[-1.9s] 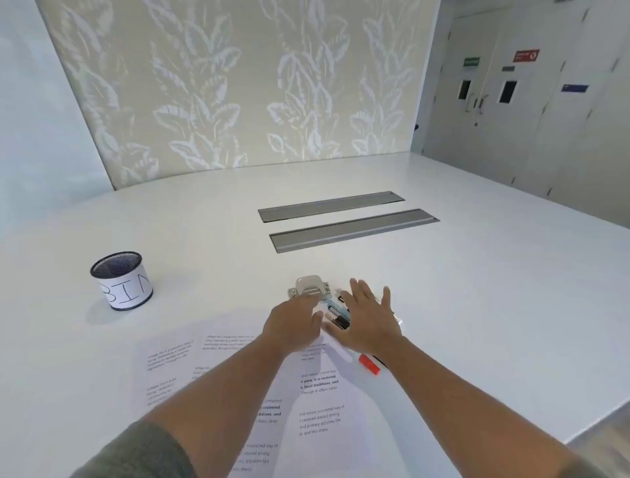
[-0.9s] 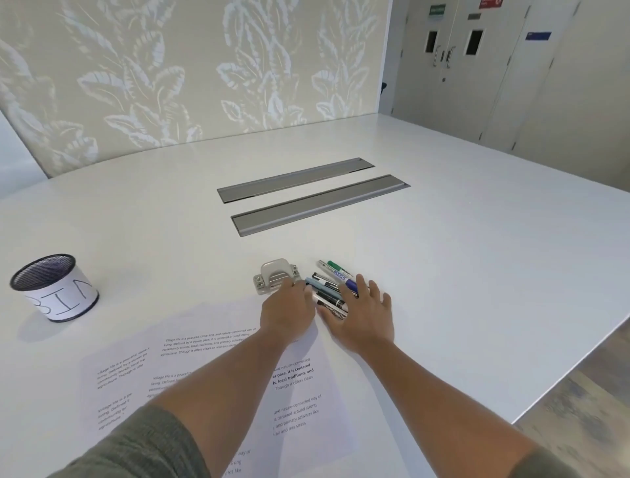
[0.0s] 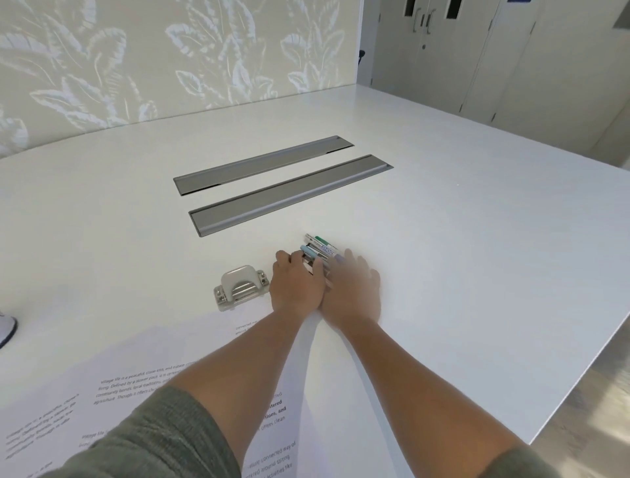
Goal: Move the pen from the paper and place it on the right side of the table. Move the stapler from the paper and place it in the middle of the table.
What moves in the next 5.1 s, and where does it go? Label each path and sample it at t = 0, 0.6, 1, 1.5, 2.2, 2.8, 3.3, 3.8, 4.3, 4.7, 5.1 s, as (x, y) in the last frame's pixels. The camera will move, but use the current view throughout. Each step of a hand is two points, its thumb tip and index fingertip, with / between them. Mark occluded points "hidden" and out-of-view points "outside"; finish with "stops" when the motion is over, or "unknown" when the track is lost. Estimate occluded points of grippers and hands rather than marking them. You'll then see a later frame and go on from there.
bunch of pens and markers: (323, 255) (325, 227) (328, 220) (328, 218) (329, 218) (344, 232) stops
metal hole punch (stapler): (241, 287) (241, 287) (241, 287) (241, 287) (241, 287) (241, 287) (241, 287) (243, 281) (242, 278) (224, 268) (200, 248)
left hand: (316, 258)/(301, 257) (318, 233)/(304, 224) (320, 223)/(308, 215) (319, 221)/(308, 212) (315, 221)/(304, 211) (304, 238)/(294, 234) (237, 254)/(246, 261) (240, 288)/(221, 293) (227, 289)/(221, 289) (204, 279)/(204, 277) (181, 259)/(181, 256)
right hand: (326, 283)/(332, 261) (328, 252)/(336, 232) (330, 241)/(338, 225) (331, 238)/(341, 228) (329, 236)/(344, 226) (313, 260)/(319, 243) (260, 265)/(267, 261) (240, 281)/(260, 274) (259, 281)/(252, 273) (240, 270)/(237, 259) (212, 252)/(211, 243)

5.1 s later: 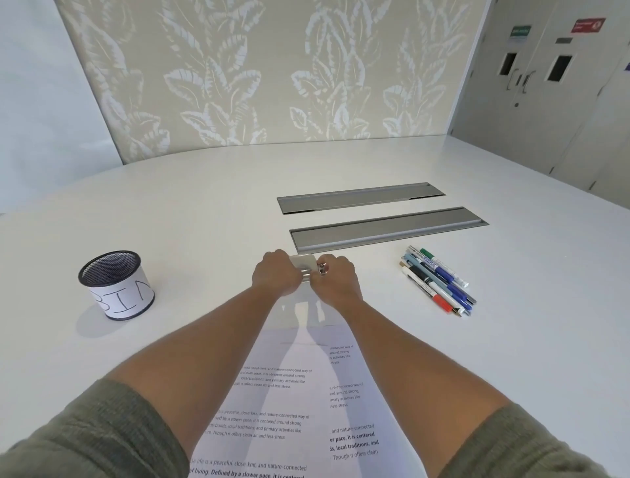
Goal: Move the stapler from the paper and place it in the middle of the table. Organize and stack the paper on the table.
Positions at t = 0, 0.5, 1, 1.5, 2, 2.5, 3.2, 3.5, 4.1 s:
metal hole punch (stapler): (307, 267) (289, 246) (273, 244) (269, 252) stops
left hand: (290, 274)/(288, 270) (282, 257)/(268, 244) (265, 254)/(257, 244) (259, 261)/(252, 252) (259, 265)/(241, 260) (245, 279)/(234, 278) (236, 326)/(199, 326) (245, 355)/(211, 331) (241, 382)/(223, 342)
right hand: (318, 273)/(316, 265) (303, 253)/(299, 248) (289, 247)/(288, 249) (284, 255)/(283, 256) (286, 258)/(297, 254) (297, 274)/(302, 273) (286, 325)/(305, 310) (273, 367)/(304, 328) (278, 399)/(303, 342)

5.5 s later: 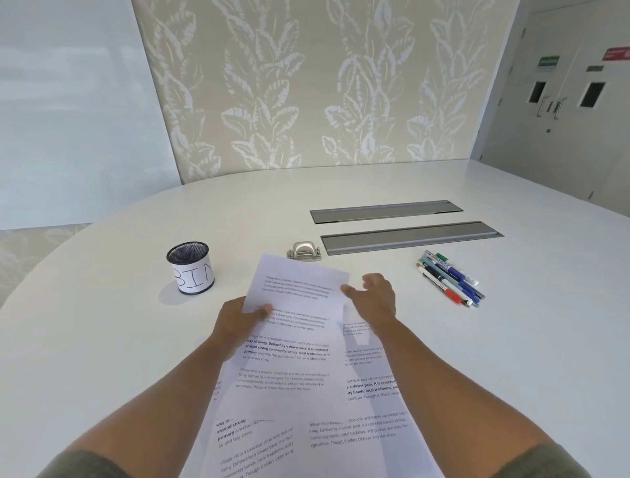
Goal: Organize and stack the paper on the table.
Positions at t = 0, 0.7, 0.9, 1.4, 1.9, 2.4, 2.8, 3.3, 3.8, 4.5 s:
printed white paper: (293, 330) (284, 336) (279, 339) (279, 343) (260, 339) (294, 342) (312, 333) (303, 318) (323, 321) (319, 339)
printed white paper: (369, 379) (363, 375) (362, 376) (357, 329) (345, 251) (340, 291) hidden hidden hidden hidden
printed white paper: (246, 439) (246, 439) (246, 439) (246, 439) (246, 439) (246, 439) (246, 439) (246, 439) (247, 435) (235, 394)
left hand: (272, 309)/(268, 310) (261, 313)/(258, 313) (258, 313)/(255, 314) (256, 319)/(254, 318) (249, 318)/(252, 327) (256, 314)/(262, 319) (266, 303)/(279, 307) (270, 293)/(274, 298) (241, 373)/(223, 329) (245, 349)/(207, 323)
right hand: (341, 286)/(361, 278) (345, 343)/(370, 328) (357, 340)/(365, 334) (371, 293)/(373, 294) (374, 242)/(375, 245) (354, 278)/(356, 276) (343, 291)/(347, 287) (338, 299)/(346, 292) (361, 309)/(356, 301) (355, 321)/(349, 314)

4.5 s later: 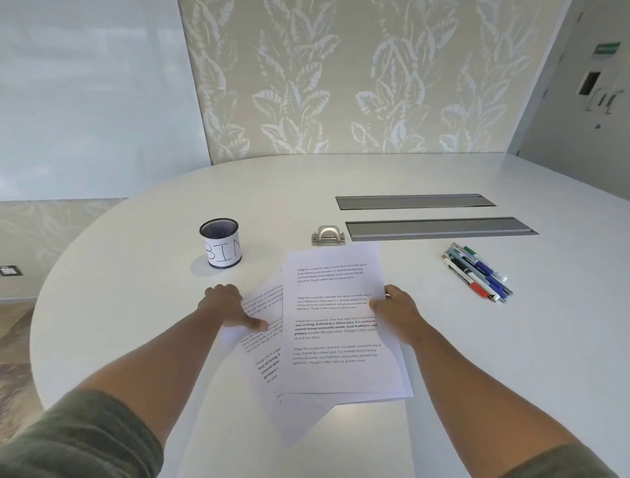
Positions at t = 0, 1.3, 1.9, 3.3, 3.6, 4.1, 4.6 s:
printed white paper: (338, 321) (370, 300) (340, 300) (336, 238) (338, 230) (335, 238) (355, 215)
printed white paper: (271, 350) (348, 299) (337, 301) hidden hidden hidden hidden
left hand: (269, 322)/(234, 296) (303, 255)/(299, 248) (296, 252)/(284, 263) (321, 244)/(314, 231) (318, 231)/(314, 220) (314, 263)/(311, 254) (294, 236)/(279, 233)
right hand: (377, 305)/(371, 298) (385, 301)/(386, 301) (374, 298)/(373, 288) (367, 250)/(374, 241) (373, 245)/(378, 238) (369, 263)/(370, 255) (374, 250)/(376, 239)

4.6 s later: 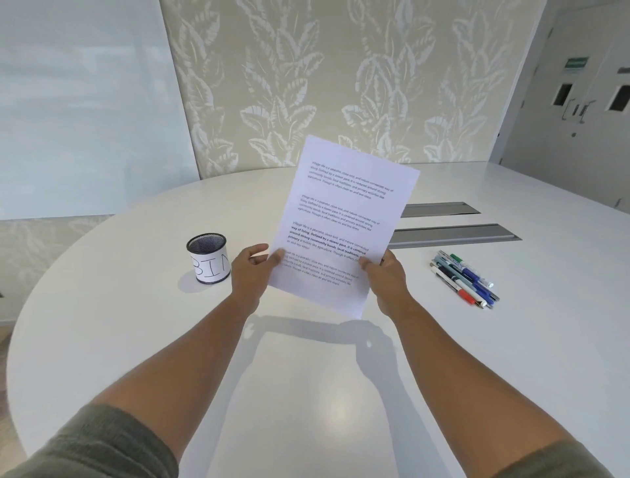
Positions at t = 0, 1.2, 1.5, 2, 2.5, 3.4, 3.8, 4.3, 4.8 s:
printed white paper: (342, 227) (321, 239) (325, 237) (328, 248) (327, 269) (327, 251) (333, 252) (349, 256) (355, 279)
left hand: (282, 249)/(267, 246) (276, 242)/(272, 239) (282, 239)/(277, 235) (283, 253)/(279, 248) (283, 287)/(276, 282) (291, 269)/(287, 269) (301, 269)/(292, 272) (285, 266)/(279, 264) (306, 280)/(303, 275)
right hand: (362, 261)/(363, 249) (375, 256)/(385, 251) (373, 256)/(380, 249) (377, 265)/(384, 261) (381, 305)/(385, 299) (369, 275)/(376, 268) (345, 289)/(345, 273) (382, 289)/(376, 277) (400, 302)/(392, 296)

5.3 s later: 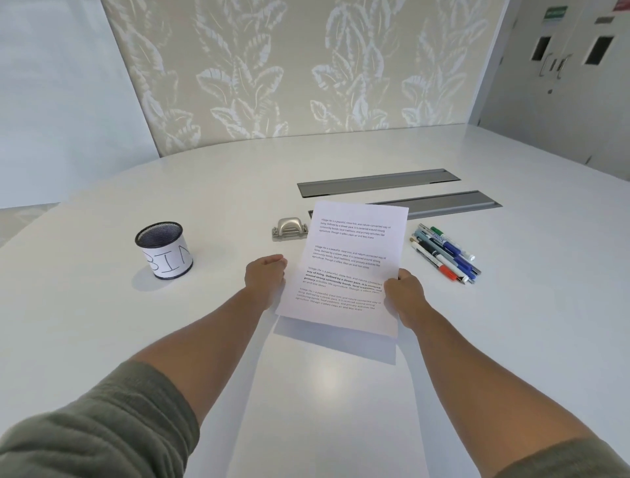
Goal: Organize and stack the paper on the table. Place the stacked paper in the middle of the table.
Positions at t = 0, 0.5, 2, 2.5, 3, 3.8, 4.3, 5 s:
metal hole punch (stapler): (289, 230) (293, 226) (279, 265) (272, 279) (271, 288) (269, 298) stops
printed white paper: (348, 267) (350, 254) (343, 260) (341, 267) (332, 280) (324, 290) (326, 306) (328, 309)
left hand: (285, 261)/(284, 258) (286, 231)/(284, 221) (270, 259)/(268, 261) (266, 273)/(263, 273) (265, 283)/(262, 285) (266, 294)/(264, 297) (264, 294)/(262, 298) (269, 289)/(265, 299)
right hand: (392, 288)/(382, 281) (391, 276)/(381, 267) (389, 284)/(376, 278) (391, 289)/(382, 284) (381, 295)/(374, 291) (370, 292)/(363, 282) (368, 284)/(363, 281) (378, 286)/(372, 276)

